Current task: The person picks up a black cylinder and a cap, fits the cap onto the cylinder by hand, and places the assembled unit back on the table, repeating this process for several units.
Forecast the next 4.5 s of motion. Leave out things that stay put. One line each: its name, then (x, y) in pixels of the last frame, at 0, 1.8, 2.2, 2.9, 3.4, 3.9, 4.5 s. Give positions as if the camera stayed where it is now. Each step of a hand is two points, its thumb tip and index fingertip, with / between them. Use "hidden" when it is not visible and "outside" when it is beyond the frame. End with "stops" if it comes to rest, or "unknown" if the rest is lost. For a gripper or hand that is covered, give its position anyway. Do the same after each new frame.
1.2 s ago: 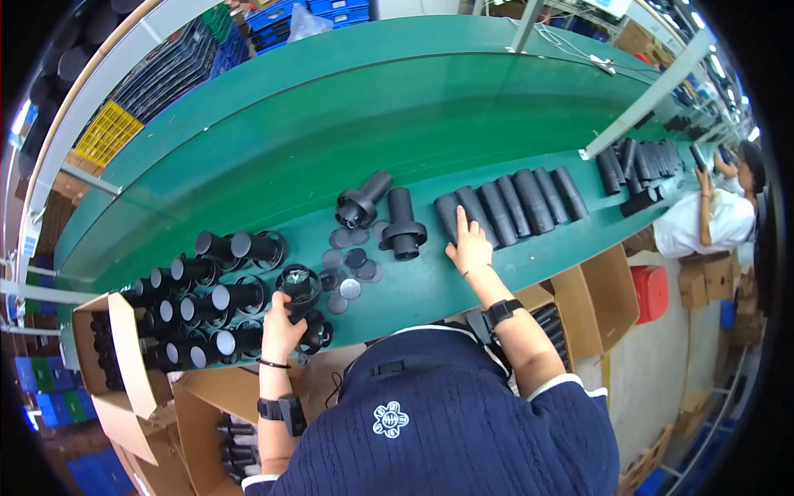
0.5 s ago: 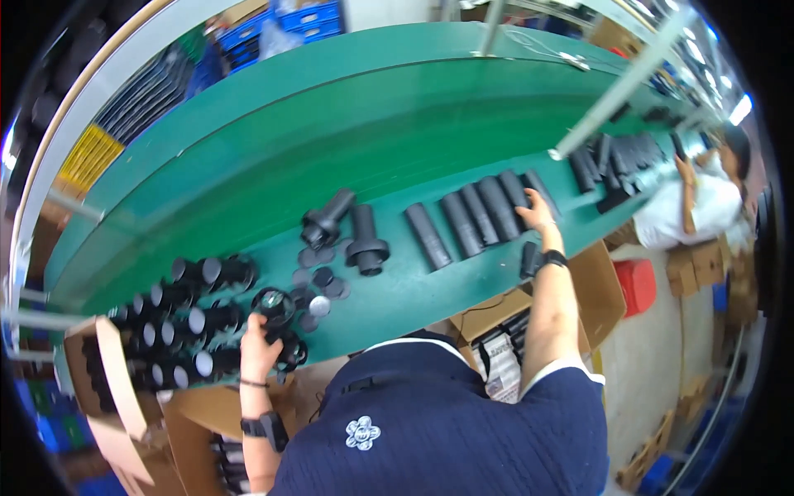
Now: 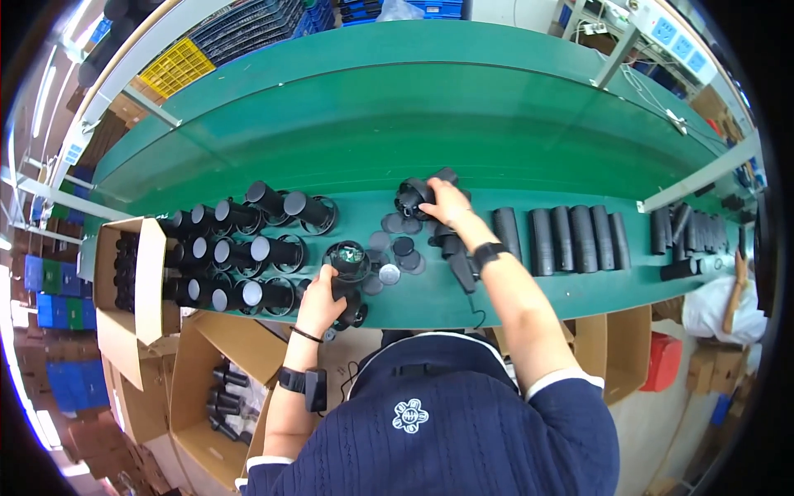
black cylinder with flanged base: (349, 309) (340, 309) (345, 311) (346, 295) (324, 293) (337, 282) (331, 288)
black cylinder with flanged base: (346, 263) (342, 262) (349, 264) (364, 257) (357, 268) (388, 283) (374, 178)
black cylinder with flanged base: (423, 193) (520, 179) stops
black cylinder with flanged base: (449, 243) (452, 178) (458, 194) (470, 188) stops
left hand: (341, 298)/(333, 275) (332, 297)/(327, 272) (337, 297)/(334, 273) (353, 288)/(353, 264) (352, 300)/(355, 277) (374, 309)/(383, 293) (341, 312)/(338, 292)
right hand: (422, 207)/(430, 185) (452, 219)/(456, 202) (463, 227)/(462, 223) (419, 252)/(417, 235) (361, 259)/(365, 240) (378, 261)/(380, 272) (374, 184)/(389, 153)

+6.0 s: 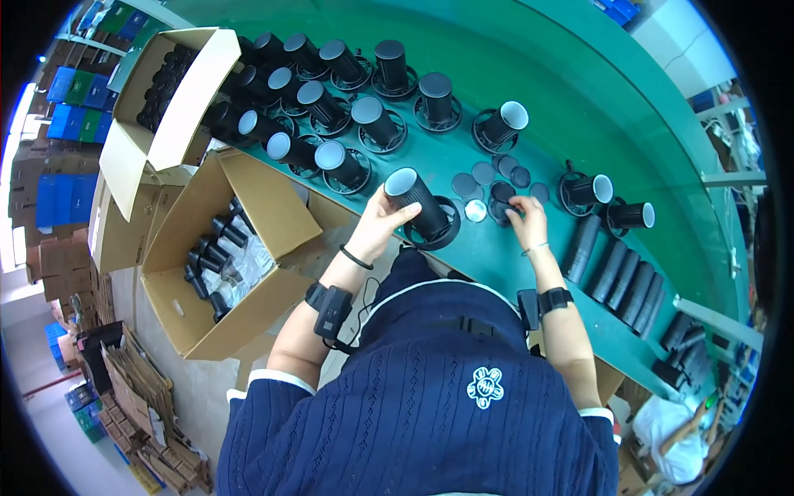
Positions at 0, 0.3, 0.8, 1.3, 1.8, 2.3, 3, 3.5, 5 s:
black cylinder with flanged base: (419, 206) (426, 207) (453, 230) (460, 231) (467, 235) (466, 234) (461, 235) (460, 234) (427, 160)
round black cap: (475, 211) (476, 210) (489, 203) (502, 210) (493, 263) (476, 233) (477, 235) (475, 234) (428, 154)
left hand: (419, 207)/(412, 181) (418, 195)/(420, 178) (462, 243)/(471, 207) (468, 250)/(475, 210) (474, 262)/(481, 219) (482, 265)/(480, 214) (481, 253)/(480, 220) (480, 253)/(477, 222) (444, 168)/(428, 138)
right hand: (506, 212)/(512, 199) (482, 220)/(485, 195) (491, 209)/(492, 196) (501, 231)/(498, 191) (505, 278)/(478, 242) (484, 254)/(480, 218) (478, 261)/(480, 224) (475, 261)/(476, 224) (518, 150)/(537, 122)

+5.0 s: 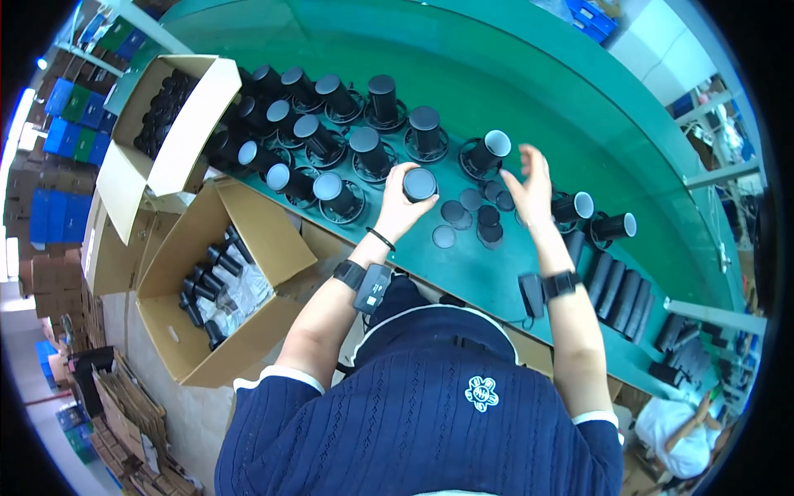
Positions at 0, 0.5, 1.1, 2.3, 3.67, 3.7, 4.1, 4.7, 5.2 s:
black cylinder with flanged base: (486, 154) (517, 187) (425, 262) (427, 253) (465, 257) stops
round black cap: (443, 236) (443, 236) (443, 236) (481, 224) (507, 244) (503, 244) (497, 282) (478, 253) (478, 254)
left hand: (434, 197)/(419, 169) (443, 193)/(422, 160) (436, 275)/(427, 234) (441, 263)/(432, 228) (473, 283)/(482, 245) (473, 281)/(481, 243) (472, 283)/(478, 244) (481, 278)/(478, 241) (481, 272)/(477, 241)
right hand: (503, 176)/(520, 148) (528, 196)/(537, 159) (461, 244)/(456, 225) (482, 233)/(475, 216) (509, 254)/(501, 227) (508, 259)/(503, 226) (500, 298)/(484, 250) (486, 275)/(480, 243) (482, 276)/(478, 246)

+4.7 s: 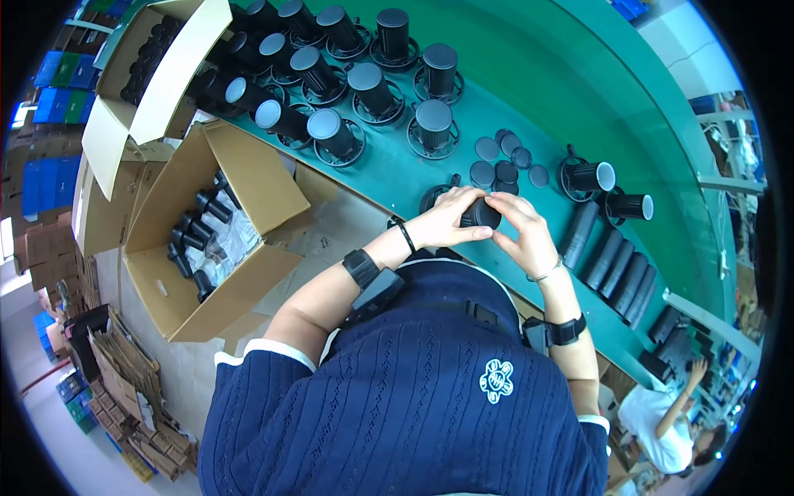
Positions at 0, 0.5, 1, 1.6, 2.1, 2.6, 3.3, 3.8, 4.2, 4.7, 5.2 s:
black cylinder with flanged base: (469, 212) (467, 212) (465, 213) (463, 217) (454, 214) (382, 179) (386, 169) stops
black cylinder with flanged base: (587, 177) (587, 177) (587, 177) (587, 177) (587, 177) (587, 177) (527, 220) (456, 227) (450, 218) (459, 220) (463, 219)
round black cap: (489, 212) (488, 213) (487, 215) (478, 223) (465, 218) (379, 178) (377, 162) stops
round black cap: hidden hidden hidden hidden hidden hidden hidden hidden (494, 147) (521, 165) (535, 205)
left hand: (488, 239)/(487, 197) (488, 232)/(485, 197) (486, 233)/(484, 201) (480, 236)/(479, 195) (477, 235)/(471, 185) (405, 193)/(382, 161) (413, 211)/(386, 176) (469, 246)/(463, 201) (466, 231)/(457, 190) (476, 236)/(468, 194) (473, 233)/(465, 196)
right hand: (494, 236)/(491, 201) (489, 237)/(489, 204) (488, 239)/(488, 205) (481, 224)/(477, 201) (470, 216)/(462, 200) (539, 184)/(540, 169) (542, 236)/(548, 191) (496, 170)/(485, 153) (492, 158)/(478, 146) (535, 169)/(517, 147) (561, 203)/(535, 179)

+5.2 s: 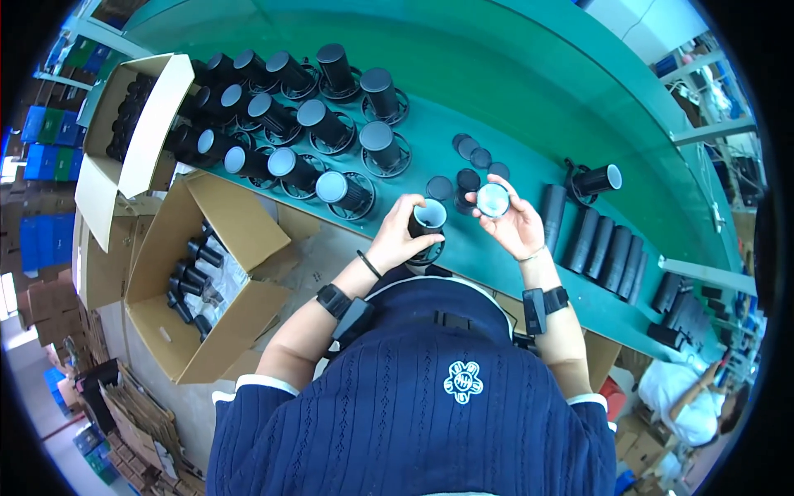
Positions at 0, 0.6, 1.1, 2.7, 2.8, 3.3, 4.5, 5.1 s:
round black cap: (493, 200) (459, 255) (497, 213) (451, 222) stops
left hand: (438, 239)/(424, 205) (439, 247)/(427, 235) (437, 241)/(438, 193) (458, 243)/(451, 209) (457, 243)/(451, 209) (454, 244)/(450, 210) stops
right hand: (517, 192)/(488, 175) (456, 274)/(442, 234) (522, 212)/(492, 189) (458, 245)/(449, 216) (456, 245)/(447, 216) (453, 248)/(442, 215) (456, 245)/(441, 215) (461, 241)/(450, 208)

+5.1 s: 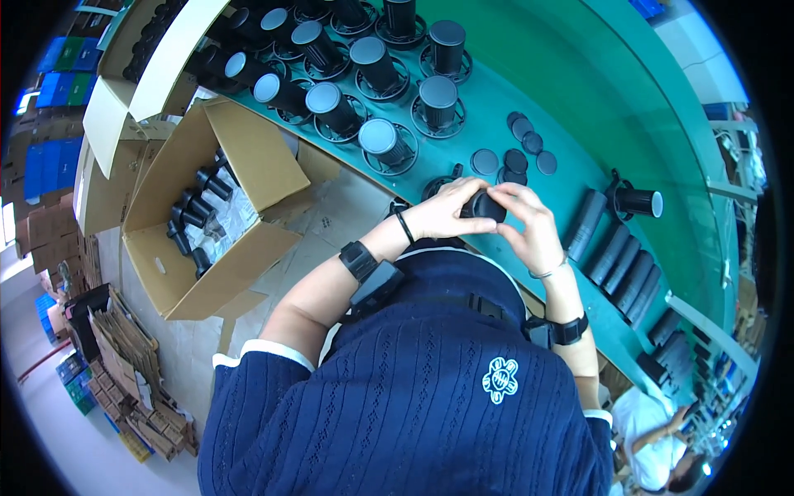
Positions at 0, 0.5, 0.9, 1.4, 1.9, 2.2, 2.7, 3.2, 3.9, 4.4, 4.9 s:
black cylinder with flanged base: (471, 203) (461, 204) (464, 198) (471, 201) (480, 218) (480, 212) (477, 206) (474, 205) (470, 208) (459, 201) (492, 176)
round black cap: (494, 206) (538, 190) (538, 190) (538, 190) (538, 190) (538, 190) (538, 190) (538, 190) (538, 190) (538, 190) hidden
round black cap: (515, 160) (500, 159) (528, 175) (537, 194) (510, 195) (517, 197) (493, 208) (495, 208) (485, 214) (467, 203) (483, 171)
left hand: (490, 232)/(491, 191) (473, 226)/(477, 185) (475, 223)/(478, 178) (482, 225)/(488, 183) (486, 246)/(507, 207) (485, 242)/(503, 202) (486, 241)/(495, 185) (495, 233)/(495, 190) (488, 228)/(492, 182) (480, 223)/(482, 175) (505, 206)/(506, 151)
right hand: (501, 226)/(499, 189) (497, 176)/(488, 150) (540, 187)/(525, 151) (564, 204)/(542, 166) (547, 203)/(509, 174) (527, 213)/(518, 176) (497, 234)/(497, 191) (498, 234)/(496, 196) (491, 213)/(486, 190) (474, 203)/(465, 190) (485, 164)/(504, 122)

